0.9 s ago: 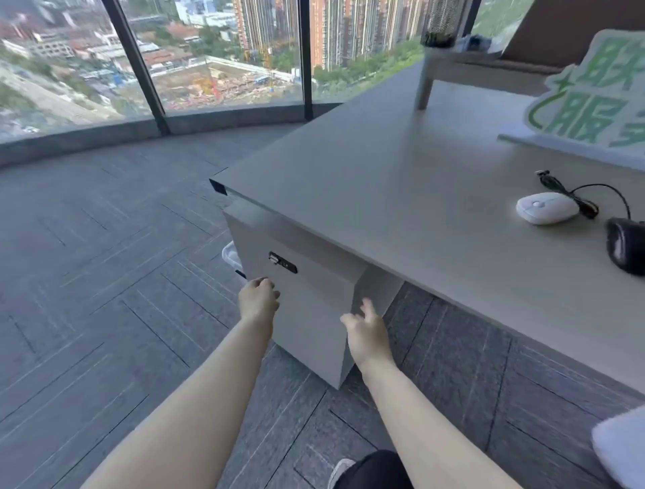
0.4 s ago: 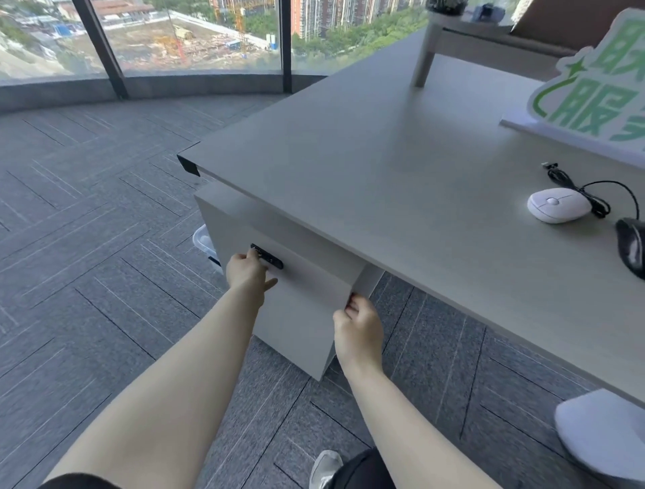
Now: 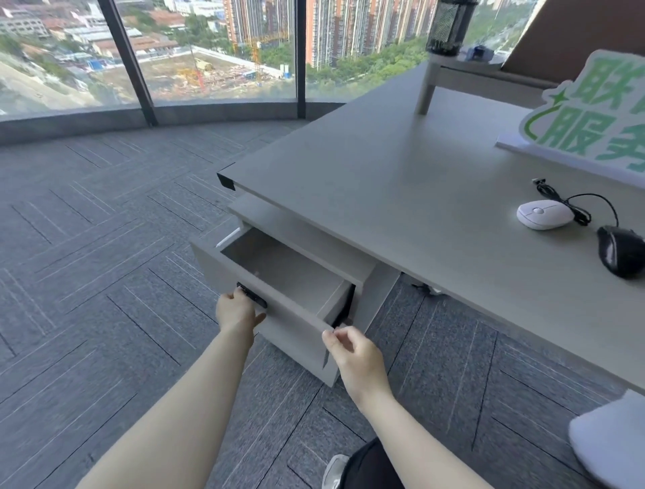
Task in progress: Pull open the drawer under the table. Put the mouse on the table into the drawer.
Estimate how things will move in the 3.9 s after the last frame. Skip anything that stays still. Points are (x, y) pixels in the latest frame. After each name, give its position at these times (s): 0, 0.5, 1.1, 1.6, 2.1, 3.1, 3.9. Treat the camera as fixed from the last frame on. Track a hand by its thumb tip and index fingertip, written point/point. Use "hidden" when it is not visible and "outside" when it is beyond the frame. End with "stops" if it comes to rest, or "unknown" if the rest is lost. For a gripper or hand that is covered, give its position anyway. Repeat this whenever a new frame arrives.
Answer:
grey cabinet drawer: (274, 287) (246, 317) (236, 296) stops
white wireless mouse: (544, 214) (544, 214) (544, 214) (544, 214) (553, 214) (185, 299) hidden
black wired mouse: (622, 251) (622, 251) (622, 251) (622, 251) (616, 238) (271, 265) (264, 358)
left hand: (239, 292)/(243, 294) (149, 372)/(160, 371) (148, 344)/(150, 325) (553, 235)/(538, 205) (561, 219)/(547, 199) (197, 306)/(170, 297) (233, 293)/(214, 285)
right hand: (326, 330)/(325, 345) (225, 465)/(252, 467) (311, 396)/(310, 411) (621, 262)/(642, 227) (604, 247)/(619, 230) (268, 279)/(274, 245) (265, 303)/(269, 287)

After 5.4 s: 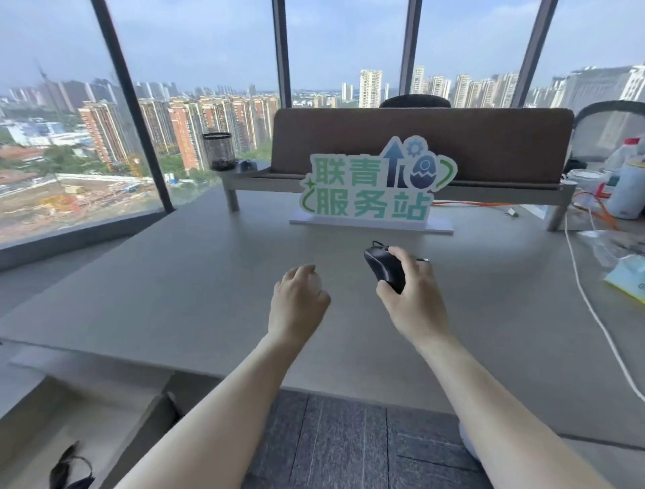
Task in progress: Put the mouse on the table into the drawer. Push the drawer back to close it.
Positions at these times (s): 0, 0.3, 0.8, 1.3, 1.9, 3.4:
grey cabinet drawer: (76, 444) (76, 444) (76, 444) (76, 444) (76, 444) (77, 427)
white wireless mouse: (313, 282) (91, 327) outside outside outside outside
black wired mouse: (385, 267) (207, 266) outside (77, 449) (35, 484) hidden
left hand: (320, 294)/(312, 267) (109, 335)/(92, 307) outside outside outside (58, 469)/(38, 437)
right hand: (383, 283)/(389, 248) (194, 286)/(202, 240) outside/(8, 374) (81, 464)/(87, 437) outside (111, 467)/(169, 410)

